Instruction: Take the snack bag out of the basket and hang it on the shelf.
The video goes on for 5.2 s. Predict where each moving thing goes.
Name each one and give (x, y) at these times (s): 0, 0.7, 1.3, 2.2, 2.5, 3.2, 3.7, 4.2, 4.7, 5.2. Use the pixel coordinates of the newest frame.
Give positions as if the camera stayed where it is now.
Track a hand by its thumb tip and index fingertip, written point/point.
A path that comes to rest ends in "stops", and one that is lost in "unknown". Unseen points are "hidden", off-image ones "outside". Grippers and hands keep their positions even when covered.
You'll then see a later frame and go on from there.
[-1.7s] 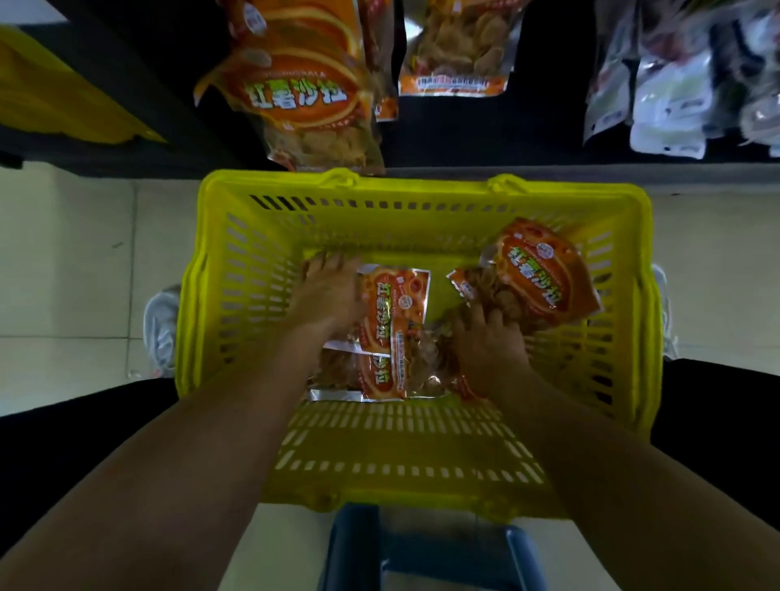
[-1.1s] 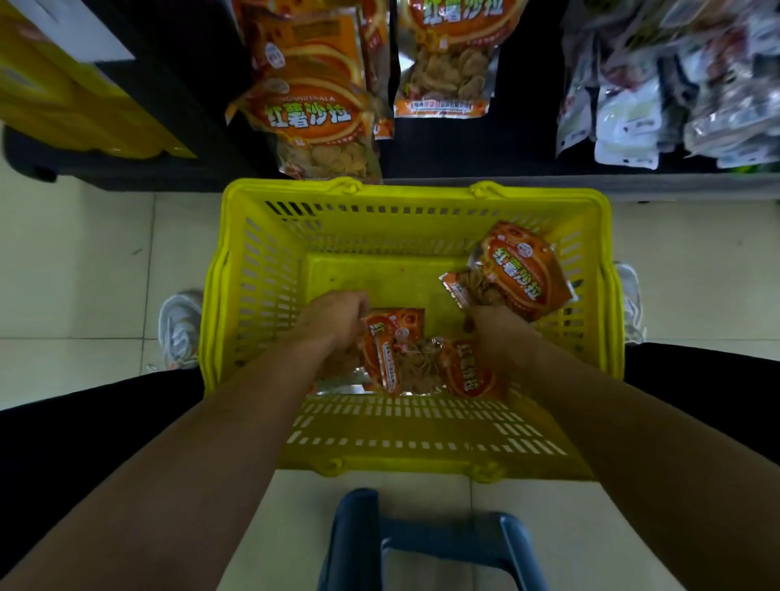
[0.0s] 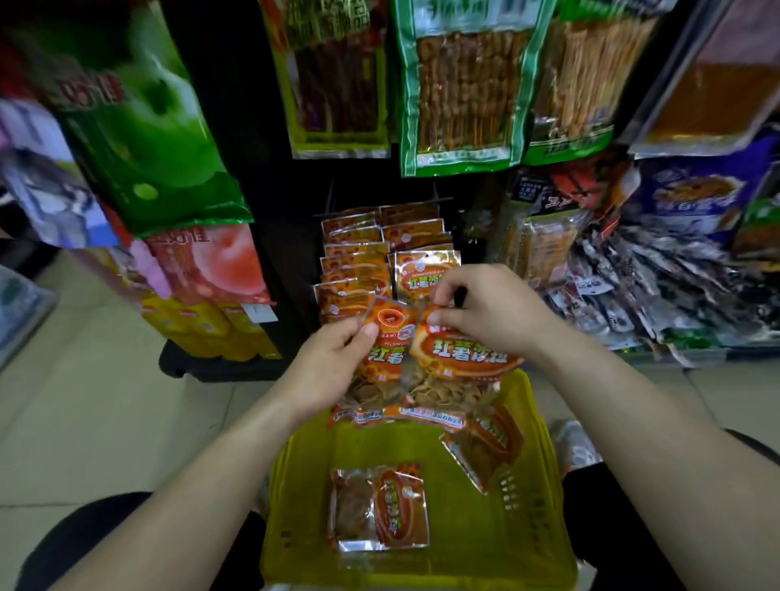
orange snack bag: (375, 362) (371, 336) (359, 350) hidden hidden hidden hidden hidden hidden hidden
orange snack bag: (456, 366) (430, 353) (413, 346) (401, 343) (398, 344) (397, 342) (399, 342) (395, 347) (430, 326) (450, 311)
left hand: (377, 319)/(395, 326) (401, 309)/(396, 295) (373, 301)/(380, 293) (364, 293)/(374, 296) (360, 289)/(369, 292) (355, 280)/(364, 293) (356, 280)/(366, 295) (364, 284)/(371, 299) (384, 296)/(386, 297) (410, 330)/(410, 323)
right hand: (424, 318)/(443, 312) (398, 292)/(418, 289) (423, 276)/(426, 278) (418, 291)/(424, 283) (418, 277)/(418, 282) (412, 283)/(413, 288) (416, 280)/(415, 288) (414, 293)/(412, 300) (433, 282)/(428, 274) (451, 277)/(447, 270)

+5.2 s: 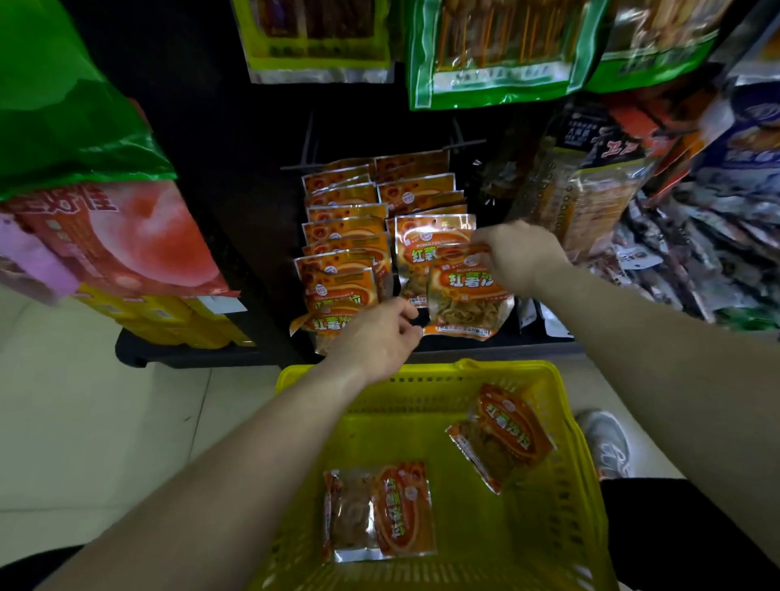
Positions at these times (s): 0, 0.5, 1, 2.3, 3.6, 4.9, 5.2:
orange snack bag: (467, 292) (436, 279) (429, 284) (411, 289) stops
orange snack bag: (379, 511) (379, 511) (379, 511) (382, 509) (351, 382) (332, 342) (332, 342)
orange snack bag: (500, 436) (500, 436) (500, 436) (486, 439) (492, 401) (401, 368) (405, 359)
left hand: (419, 323)/(418, 312) (446, 319)/(448, 297) (441, 317)/(436, 293) (393, 502)/(388, 457) (320, 345)/(325, 352) (346, 304)/(346, 288) (343, 302)/(347, 282)
right hand: (472, 252)/(465, 242) (436, 247)/(427, 241) (444, 263)/(437, 225) (496, 425)/(494, 399) (481, 348)/(472, 338) (413, 297)/(424, 281) (423, 287)/(436, 283)

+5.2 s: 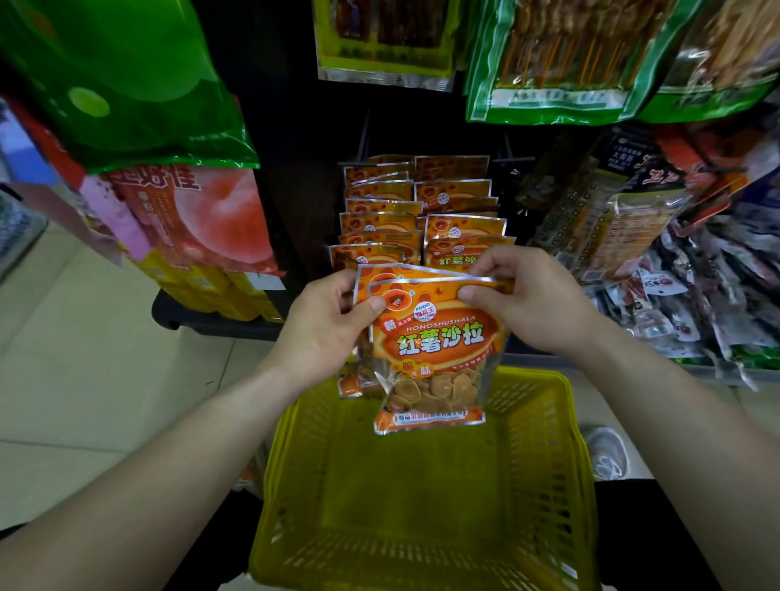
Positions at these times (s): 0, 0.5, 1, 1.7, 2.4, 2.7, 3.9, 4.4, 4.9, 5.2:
orange snack bag: (369, 329) hidden hidden hidden hidden hidden hidden hidden (449, 271) (445, 272)
orange snack bag: (433, 353) (439, 344) (429, 350) (423, 354) (420, 356) (413, 364) (481, 313) (459, 304) (447, 313) (446, 311)
left hand: (384, 294)/(389, 276) (382, 295)/(386, 295) (391, 298)/(390, 281) (384, 293)/(384, 288) (384, 298)/(388, 292) (388, 308)/(393, 299) (444, 342)/(451, 340) (465, 339)/(462, 316) (464, 342)/(452, 315) (460, 337)/(449, 300)
right hand: (458, 289)/(471, 287) (459, 278)/(481, 270) (451, 283)/(473, 276) (447, 285)/(466, 284) (445, 291)/(463, 292) (442, 308)/(447, 308) (484, 269)/(478, 262) (470, 273)/(465, 264) (468, 293)/(467, 252) (473, 299)/(476, 259)

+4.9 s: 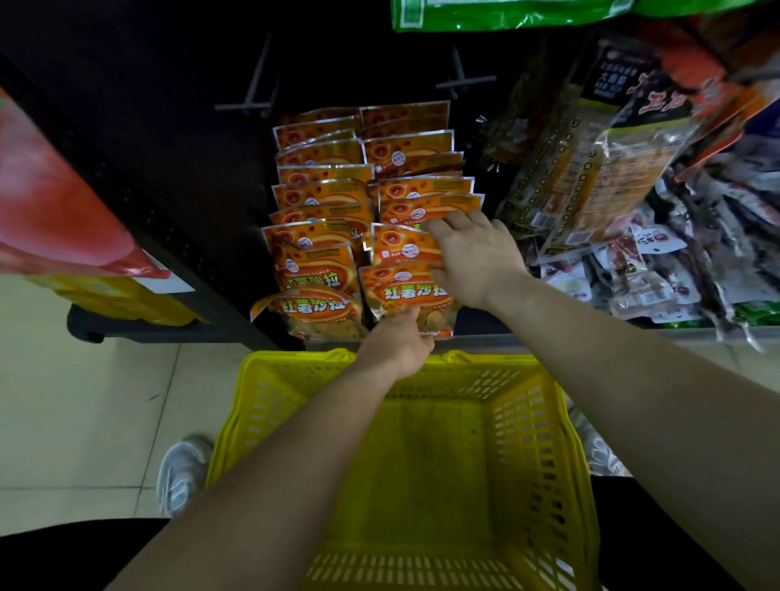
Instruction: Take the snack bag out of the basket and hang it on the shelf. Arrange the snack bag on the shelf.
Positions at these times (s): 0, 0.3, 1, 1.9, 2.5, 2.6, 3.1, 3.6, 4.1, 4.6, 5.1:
orange snack bag: (405, 247) (400, 249) (445, 241) stops
left hand: (432, 331)/(418, 299) (427, 325)/(412, 282) (379, 365)/(374, 322) (342, 315)/(329, 233) (344, 310)/(329, 220) (345, 307)/(330, 217) (345, 307)/(333, 220) (343, 278)/(318, 191) (336, 249)/(317, 209) (321, 213)/(326, 220) (319, 186)/(312, 201)
right hand: (432, 273)/(426, 222) (438, 280)/(438, 230) (445, 317)/(451, 267) (409, 310)/(412, 249) (420, 301)/(394, 219) (422, 300)/(400, 223) (416, 303)/(396, 218) (358, 288)/(365, 213) (347, 262)/(340, 216) (357, 267)/(341, 202) (362, 274)/(347, 189)

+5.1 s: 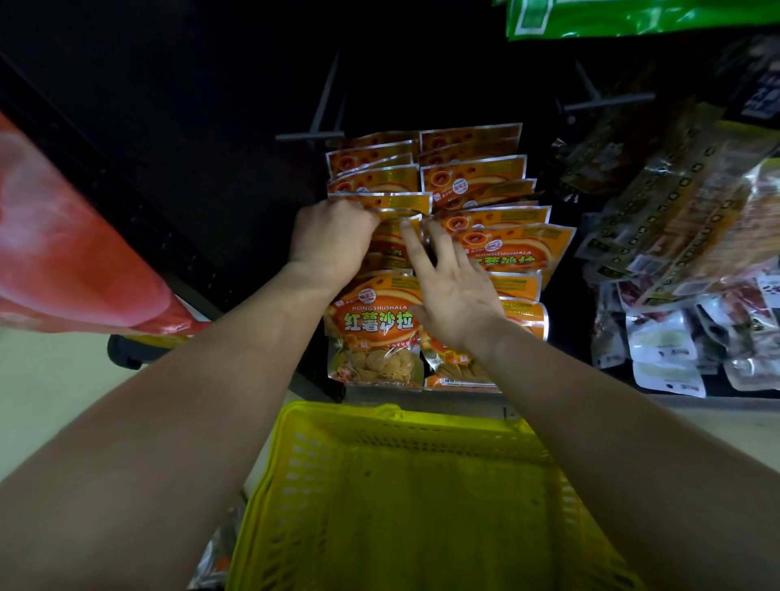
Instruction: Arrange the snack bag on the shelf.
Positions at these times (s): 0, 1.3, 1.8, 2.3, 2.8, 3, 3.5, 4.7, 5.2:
left hand: (376, 218)/(366, 233) (383, 238)/(388, 245) (393, 231)/(384, 204) (390, 229)/(392, 240) (385, 209)/(385, 187) (388, 210)/(375, 177) (392, 210)/(393, 215) (380, 205)/(389, 199) (384, 209)/(383, 178)
right hand: (416, 316)/(407, 222) (410, 306)/(414, 226) (413, 309)/(422, 210) (412, 305)/(410, 212) (415, 305)/(405, 207) (410, 301)/(410, 193) (408, 302)/(398, 193) (410, 296)/(399, 212) (400, 295)/(411, 225)

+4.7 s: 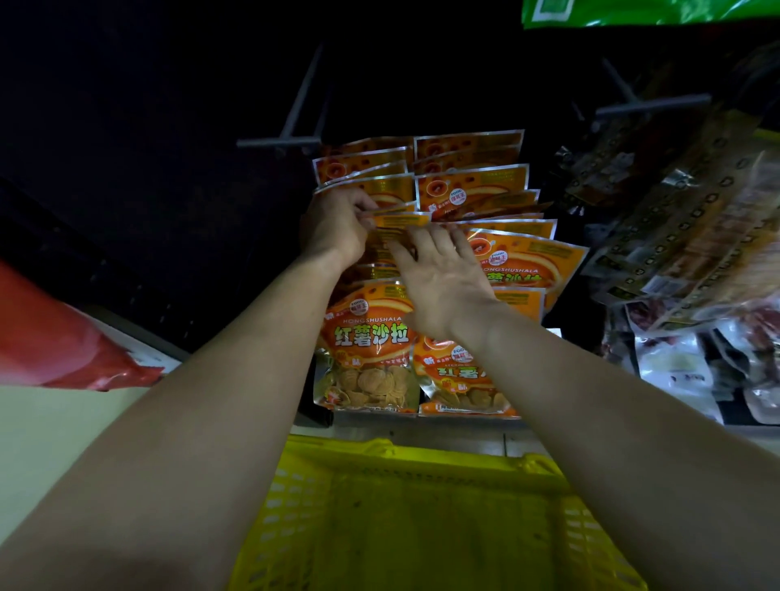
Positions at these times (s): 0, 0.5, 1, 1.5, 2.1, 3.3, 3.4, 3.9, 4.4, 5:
orange snack bag: (519, 267) (519, 267) (519, 267) (526, 270) (513, 267) (514, 267) (501, 266) (499, 264) (503, 268) (500, 251)
orange snack bag: (472, 368) (472, 368) (484, 362) (487, 362) (479, 356) (494, 353) stops
left hand: (371, 216)/(381, 210) (375, 222)/(375, 187) (427, 334)/(425, 299) (461, 362)/(437, 367) (446, 340)/(420, 274) (475, 245)/(472, 239) (456, 252)/(455, 248) (484, 249)/(485, 238) (492, 260)/(492, 247) (487, 222)/(477, 193)
right hand: (403, 316)/(391, 225) (392, 316)/(405, 239) (457, 310)/(468, 270) (447, 283)/(458, 260) (467, 360)/(493, 270) (482, 340)/(489, 279) (488, 337)/(497, 284) (499, 337)/(493, 280) (515, 344)/(508, 287) (503, 340)/(514, 221)

